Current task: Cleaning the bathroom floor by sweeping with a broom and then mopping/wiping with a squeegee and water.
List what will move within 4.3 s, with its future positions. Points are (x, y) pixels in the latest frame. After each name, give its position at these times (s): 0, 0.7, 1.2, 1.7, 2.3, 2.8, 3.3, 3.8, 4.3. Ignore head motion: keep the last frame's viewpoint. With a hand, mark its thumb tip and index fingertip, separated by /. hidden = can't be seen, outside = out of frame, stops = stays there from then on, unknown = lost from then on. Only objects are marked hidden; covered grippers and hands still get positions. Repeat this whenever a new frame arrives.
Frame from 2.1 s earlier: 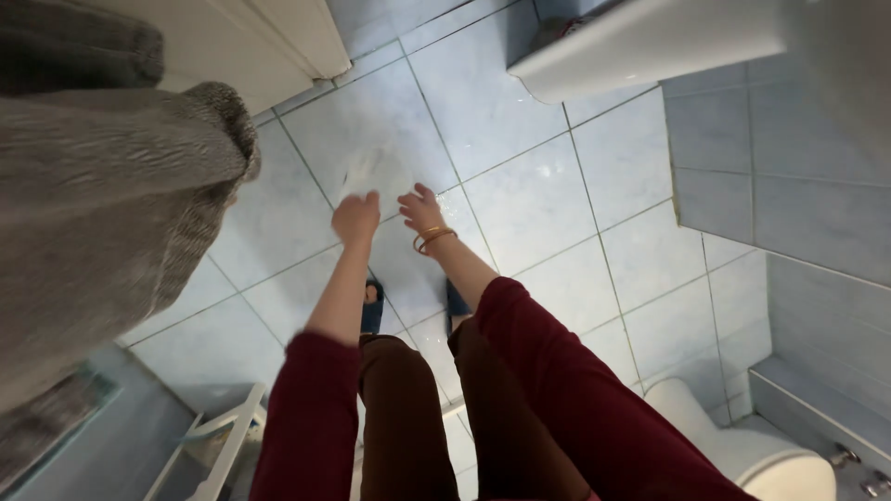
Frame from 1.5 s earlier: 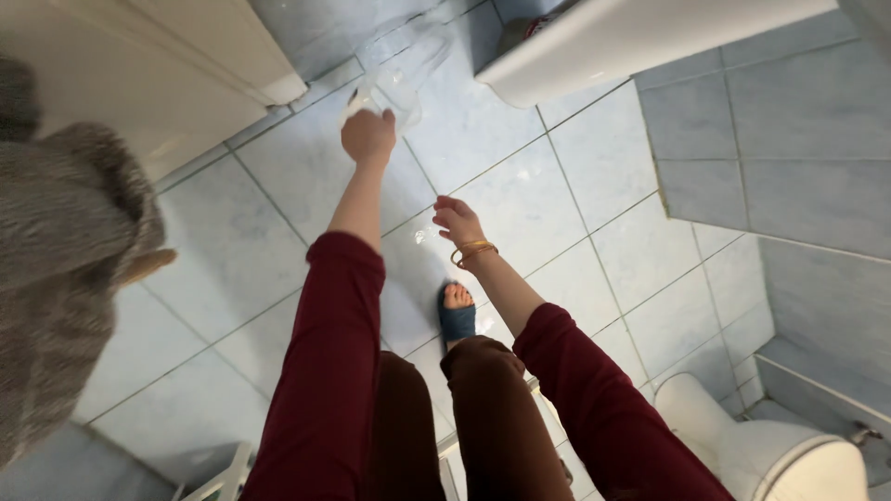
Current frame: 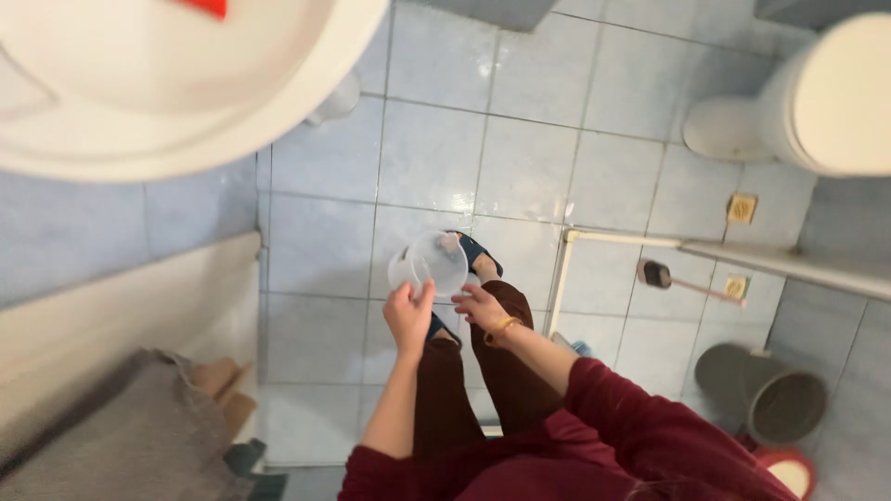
clear plastic jug: (429, 264) (565, 288) (726, 264) (824, 278) outside outside (838, 452) (789, 409) (717, 366)
left hand: (432, 280)/(413, 300) (565, 317)/(534, 323) (726, 287)/(691, 286) (835, 269)/(795, 248) outside outside (873, 456)/(857, 441) (771, 408)/(777, 404) (714, 363)/(715, 356)
right hand: (461, 301)/(458, 287) (555, 342)/(564, 307) (692, 309)/(703, 289) (770, 293)/(781, 310) (873, 434)/(843, 441) outside (811, 438)/(787, 450) (747, 420)/(743, 426) (693, 390)/(687, 392)

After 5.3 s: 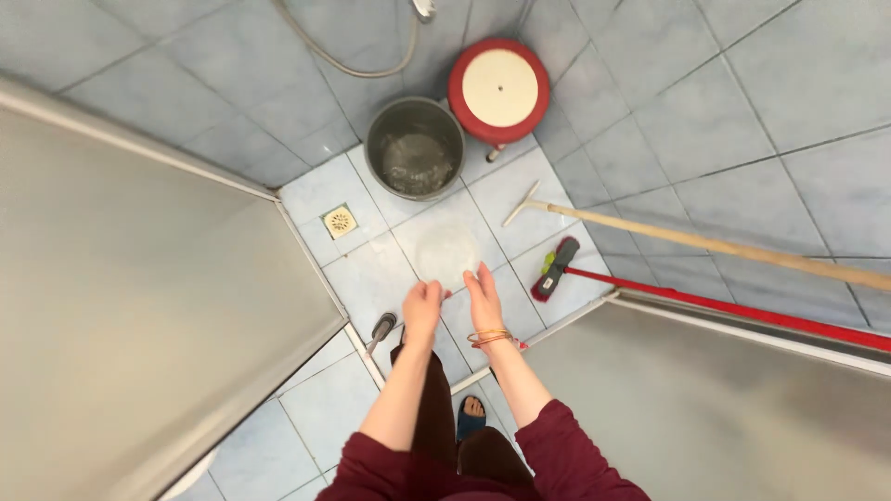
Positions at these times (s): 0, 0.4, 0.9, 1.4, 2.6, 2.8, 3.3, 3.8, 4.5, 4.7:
clear plastic jug: (448, 252) (468, 380) outside outside outside outside outside outside outside outside
left hand: (435, 283)/(440, 297) (460, 359)/(458, 366) (413, 482)/(417, 485) outside outside outside outside (267, 494)/outside outside outside
right hand: (468, 272)/(477, 258) (484, 339)/(489, 321) (438, 441)/(441, 402) outside outside outside outside outside outside outside

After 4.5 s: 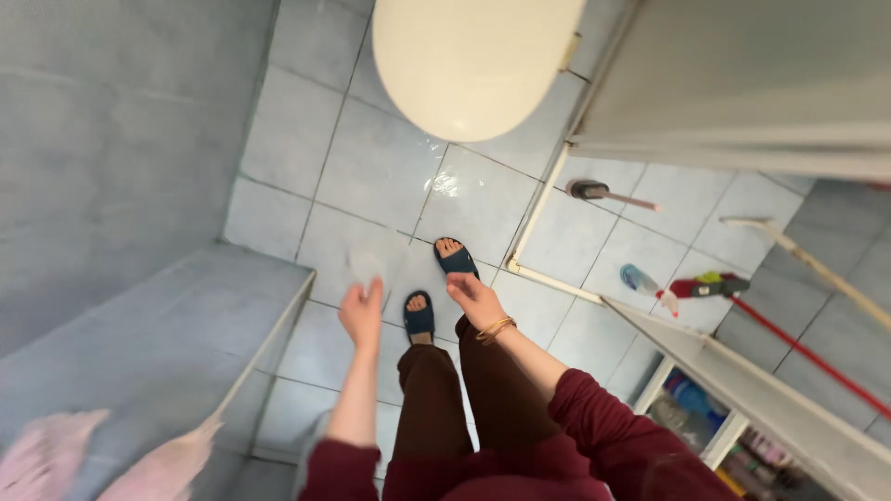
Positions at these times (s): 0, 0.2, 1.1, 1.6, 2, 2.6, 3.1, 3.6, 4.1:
clear plastic jug: (370, 257) (419, 347) outside (792, 461) outside outside outside outside outside
left hand: (377, 280)/(363, 304) (403, 355)/(385, 375) outside/(546, 493) (732, 460)/(697, 451) (824, 411)/(790, 398) (857, 247)/(825, 240) (854, 145)/(829, 141) (876, 140)/(840, 130) (814, 325)/(796, 322)
right hand: (450, 287)/(450, 276) (455, 343)/(454, 323) (578, 470)/(592, 427) (703, 437)/(713, 401) (781, 373)/(783, 346) (825, 261)/(815, 260) (783, 320)/(764, 315) (791, 322)/(773, 320) outside

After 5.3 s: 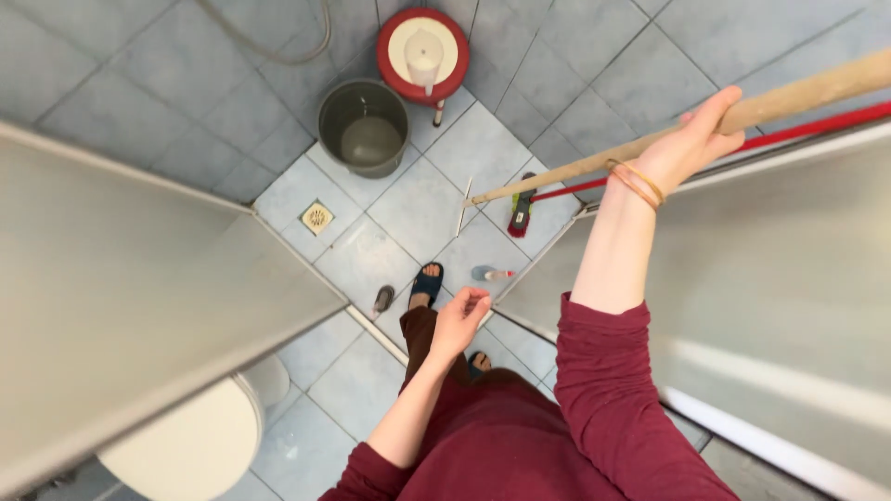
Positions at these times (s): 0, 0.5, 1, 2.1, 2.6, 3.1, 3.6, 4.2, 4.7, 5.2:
floor squeegee with wooden handle: (654, 143) (644, 242) (615, 399) outside (500, 497) (501, 440) (502, 387) (504, 363) (491, 382) (430, 470)
left hand: (488, 300)/(486, 297) (480, 419)/(478, 406) outside outside outside outside (457, 452)/(453, 443) (474, 398)/(469, 391) (447, 455)/(443, 446) outside
right hand: (734, 97)/(728, 100) (691, 244)/(679, 225) (681, 459)/(665, 428) outside (529, 486)/(547, 476) (500, 447)/(503, 440) (484, 401)/(490, 401) (503, 358)/(512, 357) (473, 402)/(483, 400) outside

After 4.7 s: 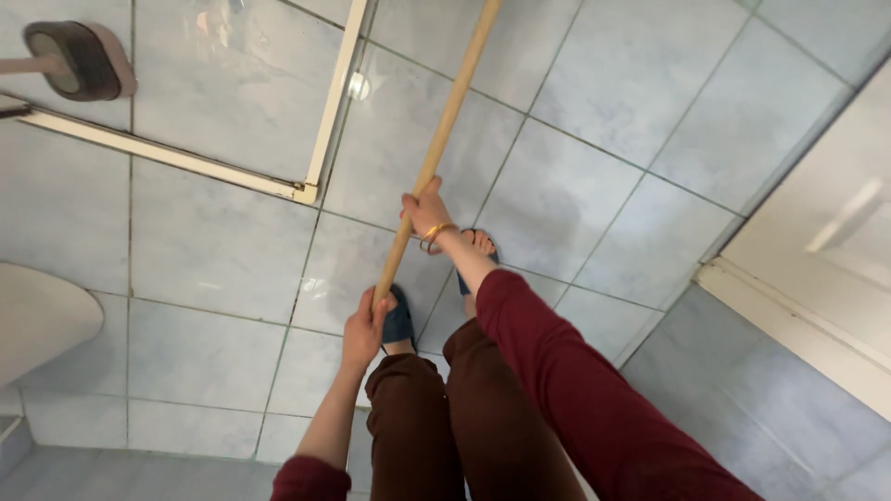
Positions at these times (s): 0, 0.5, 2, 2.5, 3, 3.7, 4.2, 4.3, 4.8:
floor squeegee with wooden handle: (439, 146) (384, 330) (451, 424) (756, 120) (406, 386) (716, 342) (882, 121) (860, 137) (500, 356)
left hand: (385, 300)/(378, 285) outside outside (740, 256)/(802, 176) outside outside (873, 262)/outside (842, 285)/(878, 221) outside
right hand: (406, 195)/(425, 184) (351, 409)/(377, 391) outside/(427, 481) (715, 71)/(720, 76) (347, 414)/(380, 388) (599, 327)/(624, 290) (771, 125)/(780, 116) (740, 146)/(755, 138) (421, 371)/(435, 354)

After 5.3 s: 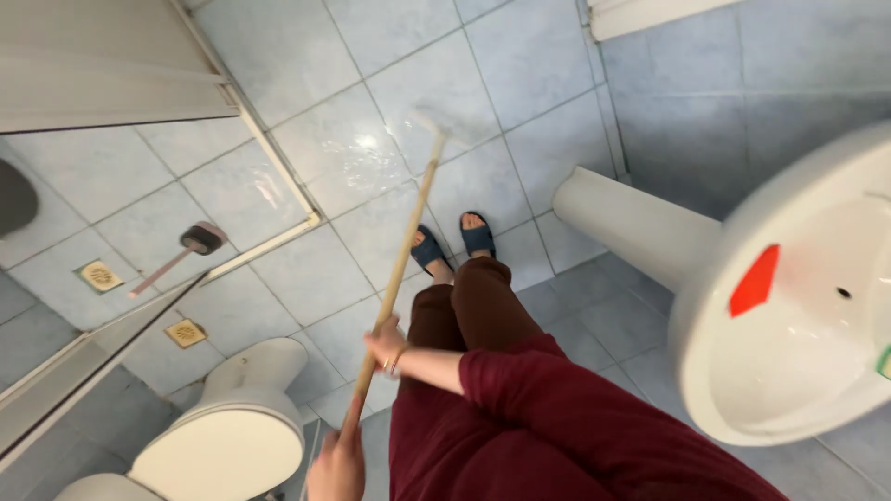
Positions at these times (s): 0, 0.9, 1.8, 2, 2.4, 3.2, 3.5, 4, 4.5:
floor squeegee with wooden handle: (388, 303) (383, 334) (394, 347) (385, 368) (393, 183) (405, 267) (380, 215) (366, 202) (436, 324)
left hand: (355, 433)/(350, 400) (365, 469)/(356, 433) (399, 466)/(384, 433) (402, 496)/(383, 463) (382, 272)/(368, 226) (458, 376)/(431, 359) (414, 310)/(382, 281) (388, 267)/(361, 247) (490, 420)/(460, 401)
right hand: (365, 336)/(385, 320) (363, 367)/(380, 360) (390, 373)/(404, 360) (381, 389)/(401, 372) (393, 161)/(400, 165) (435, 316)/(444, 297) (401, 224)/(409, 215) (359, 180)/(371, 172) (456, 327)/(463, 304)

